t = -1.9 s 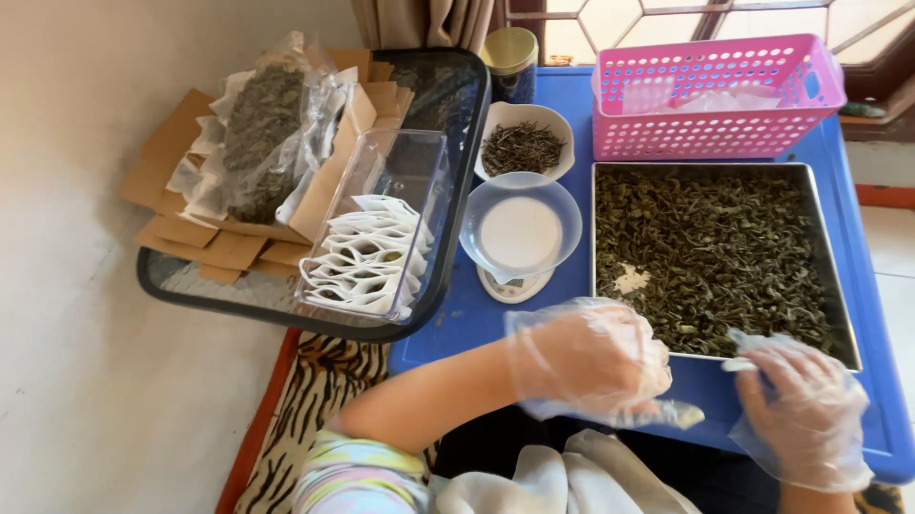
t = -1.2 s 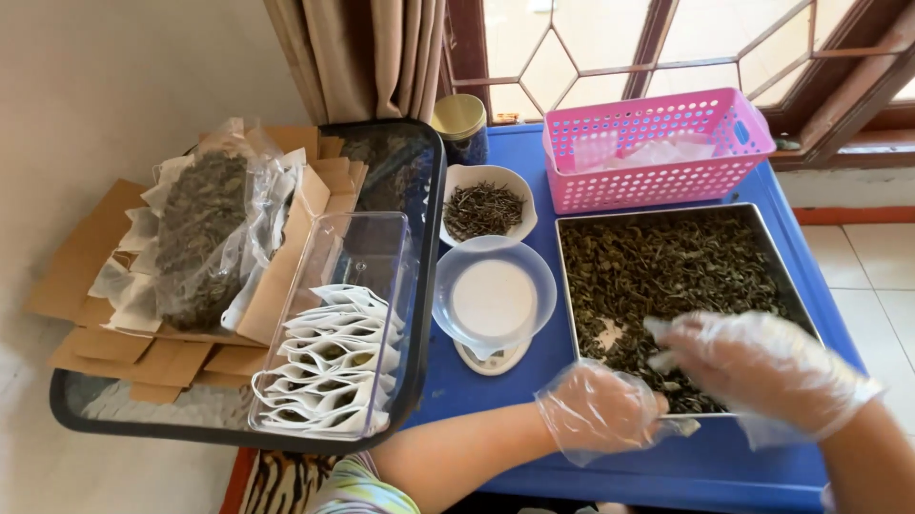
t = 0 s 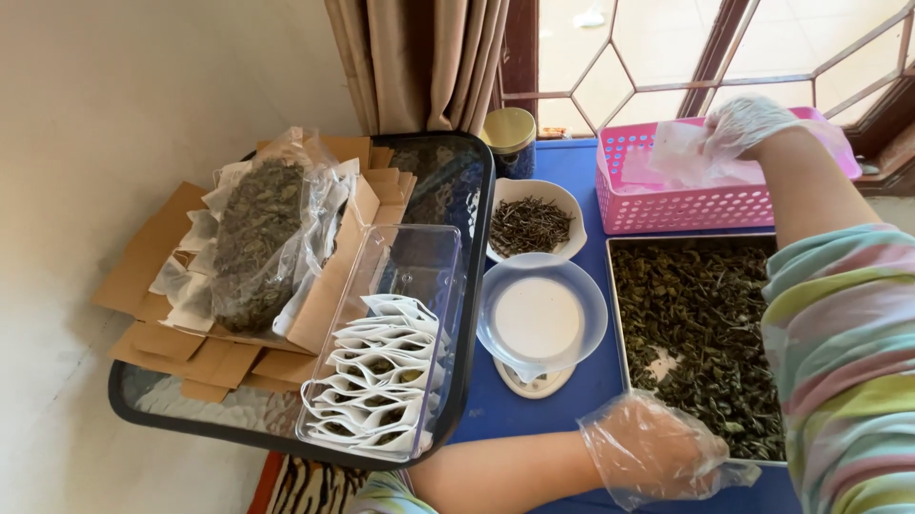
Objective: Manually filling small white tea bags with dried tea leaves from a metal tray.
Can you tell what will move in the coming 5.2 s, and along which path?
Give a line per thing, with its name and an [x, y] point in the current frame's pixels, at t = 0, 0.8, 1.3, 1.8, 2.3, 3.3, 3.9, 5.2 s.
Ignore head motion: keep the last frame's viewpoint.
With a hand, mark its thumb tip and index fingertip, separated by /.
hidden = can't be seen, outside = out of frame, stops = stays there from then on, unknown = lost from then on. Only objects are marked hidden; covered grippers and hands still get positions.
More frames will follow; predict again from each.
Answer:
white drawstring tea bag: [683, 148] [765, 136] [695, 285] [696, 283] [729, 281] [705, 305] [715, 299] [707, 311]
flat empty white tea bag: hidden [770, 154] [747, 279] stops
left hand: [712, 473]/[692, 462] [738, 483]/[682, 461] [724, 471]/[683, 460] [729, 466]/[684, 456] [731, 389]/[718, 408] [692, 300]/[701, 322] [726, 308]/[711, 312] [711, 308]/[706, 309]
right hand: [707, 158]/[705, 146] [785, 153]/[791, 165] [753, 256]/[770, 280] [717, 319]/[709, 298] [768, 293]/[767, 295] [713, 318]/[720, 315] [733, 306]/[729, 298] [725, 313]/[724, 304]

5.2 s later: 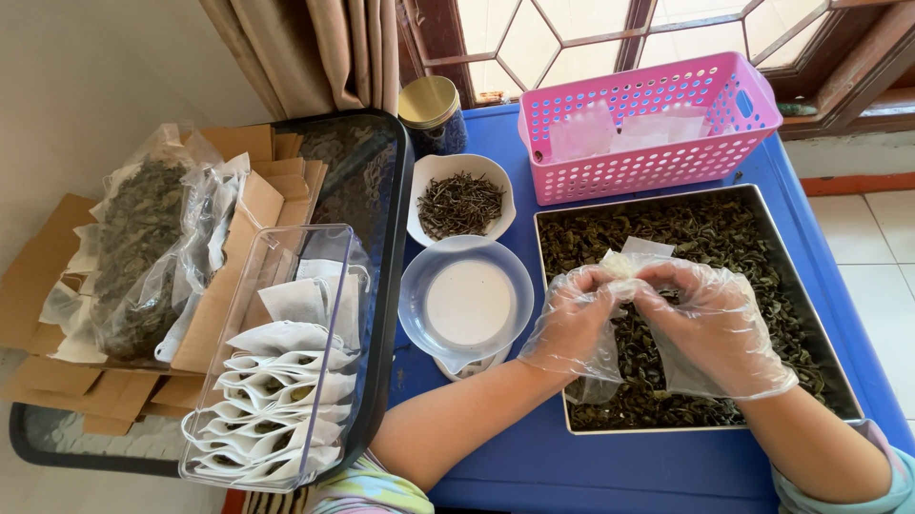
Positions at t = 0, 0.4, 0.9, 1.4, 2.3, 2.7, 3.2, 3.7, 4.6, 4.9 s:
white drawstring tea bag: [626, 287] [624, 290] [622, 290] [625, 281] [623, 288] [623, 286] [627, 292] [640, 310] [621, 296] [632, 308]
left hand: [627, 286]/[623, 286] [629, 287]/[617, 287] [629, 288]/[616, 289] [628, 288]/[621, 293] [612, 283]/[621, 286] [621, 289]/[628, 282] [626, 295]/[634, 286] [655, 333]/[667, 320] [643, 299]/[636, 310] [660, 322]/[643, 324]
right hand: [639, 290]/[639, 280] [632, 294]/[631, 290] [633, 297]/[634, 293] [640, 288]/[635, 285] [617, 315]/[618, 292] [633, 304]/[615, 295] [618, 318]/[617, 301] [651, 304]/[625, 315] [670, 270]/[661, 267] [700, 263]/[711, 256]

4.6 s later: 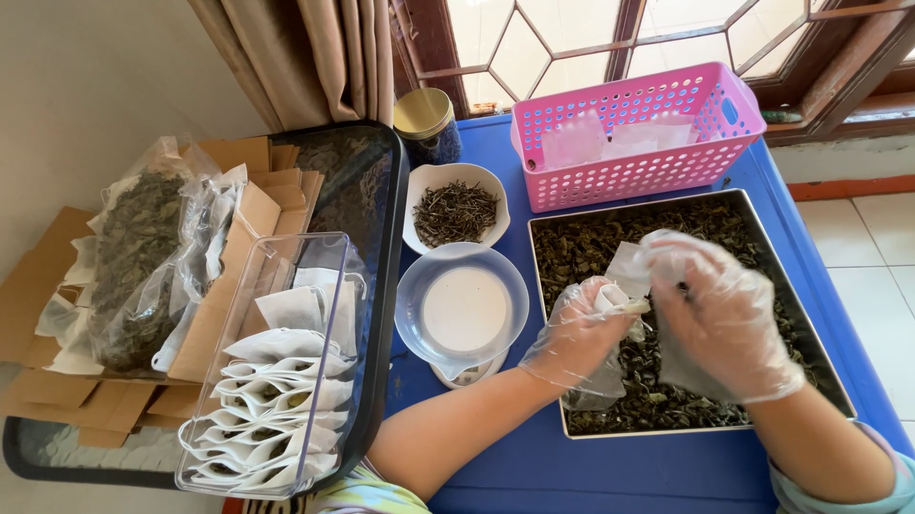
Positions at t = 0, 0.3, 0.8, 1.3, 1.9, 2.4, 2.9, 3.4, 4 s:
white drawstring tea bag: [613, 300] [625, 311] [622, 306] [617, 304] [615, 301] [607, 296] [617, 303] [617, 307] [629, 314]
flat empty white tea bag: [629, 266] [629, 266] [629, 266] [629, 266] [606, 262] [606, 262] [584, 273] stops
pinch of dried tea leaves: hidden hidden hidden hidden hidden hidden [684, 249] [675, 258] [641, 309]
left hand: [634, 302]/[628, 313] [651, 324]/[635, 327] [647, 321]/[641, 310] [648, 314]/[627, 317] [643, 315]/[636, 307] [631, 309]/[625, 294] [650, 311]/[628, 318] [645, 319]/[626, 324] [646, 330]/[624, 289]
right hand: [659, 273]/[649, 270] [690, 266]/[700, 259] [662, 297]/[652, 275] [708, 243]/[703, 215] [666, 312]/[615, 283] [638, 326]/[622, 275] [684, 265]/[680, 251] [684, 273]/[687, 275] [668, 305]/[656, 291]

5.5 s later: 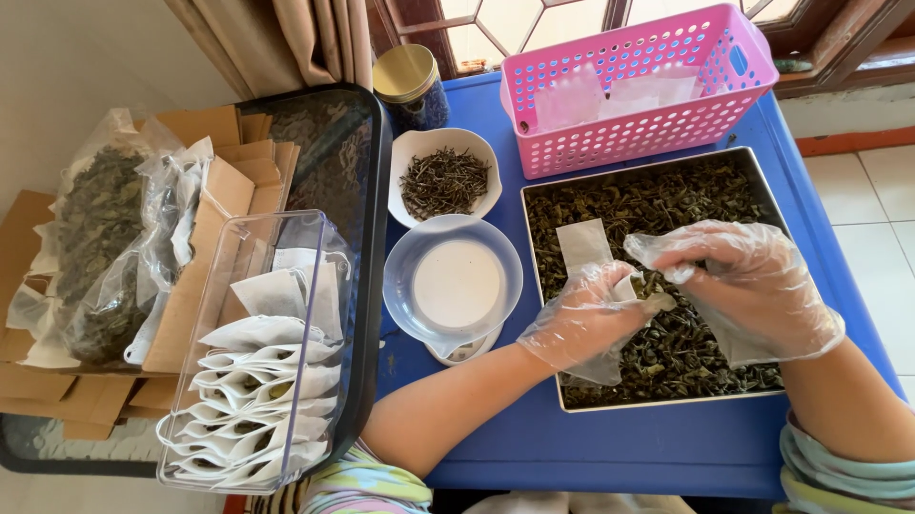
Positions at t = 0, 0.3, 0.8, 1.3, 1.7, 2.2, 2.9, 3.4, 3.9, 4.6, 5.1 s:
white drawstring tea bag: [628, 290] [629, 290] [628, 289] [634, 288] [646, 269] [646, 271] [646, 269] [649, 265] [654, 252] [654, 254] [642, 278]
left hand: [668, 302]/[655, 281] [669, 301]/[647, 301] [669, 302]/[670, 274] [666, 294]/[656, 291] [637, 281]/[651, 267] [633, 269]/[652, 266] [626, 274]/[641, 266] [620, 269]/[631, 281] [631, 261]/[638, 238] [637, 262]/[631, 246] [622, 283]/[621, 277]
right hand: [671, 274]/[658, 267] [681, 259]/[676, 255] [658, 286]/[644, 279] [666, 276]/[660, 267] [674, 267]/[658, 262] [675, 256]/[658, 253] [665, 263]/[654, 252] [656, 284]/[655, 257] [692, 254]/[681, 245] [680, 262]/[685, 258] [666, 275]/[661, 278]

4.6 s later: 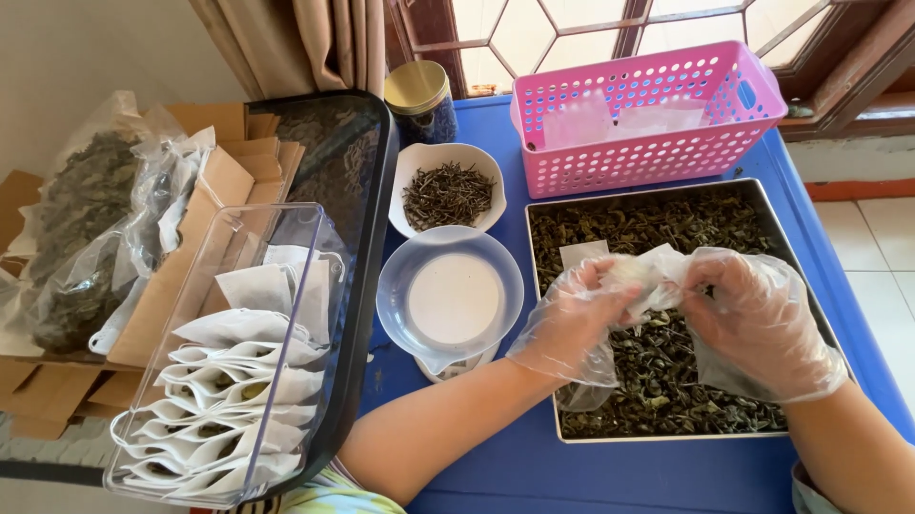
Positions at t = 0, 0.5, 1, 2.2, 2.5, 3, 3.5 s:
white drawstring tea bag: [658, 277] [645, 301] [630, 306] [640, 287] [631, 295] [657, 267] [655, 269]
left hand: [640, 284]/[634, 268] [624, 305]/[623, 299] [616, 277]/[659, 294] [630, 285]/[636, 292] [630, 284]/[631, 298] [640, 292]/[630, 268] [621, 278]/[614, 269]
right hand: [684, 287]/[691, 282] [670, 300]/[665, 301] [691, 308]/[673, 298] [646, 313]/[649, 303] [631, 334]/[650, 336] [676, 281]/[694, 268] [687, 289]/[695, 289]

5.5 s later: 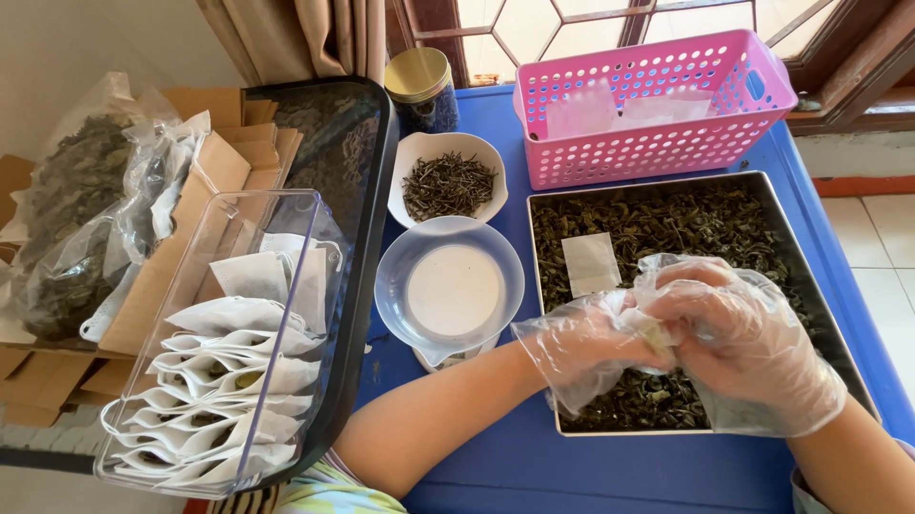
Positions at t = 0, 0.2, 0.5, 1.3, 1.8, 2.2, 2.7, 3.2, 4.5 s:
white drawstring tea bag: [636, 314] [641, 298] [630, 301] [636, 301] [618, 289] [607, 279] [609, 282] [611, 281] [617, 288]
left hand: [661, 337]/[680, 315] [678, 332]/[657, 318] [669, 328]/[665, 299] [667, 323]/[654, 312] [640, 300]/[633, 293] [623, 288]/[616, 296] [630, 295]/[621, 284] [633, 295]/[621, 290] [632, 305]/[609, 315]
right hand: [677, 315]/[651, 306] [660, 317]/[653, 303] [658, 315]/[648, 317] [669, 307]/[650, 303] [657, 320]/[648, 308] [654, 327]/[638, 306] [716, 260]/[729, 268] [684, 287]/[672, 280] [703, 288]/[708, 279]

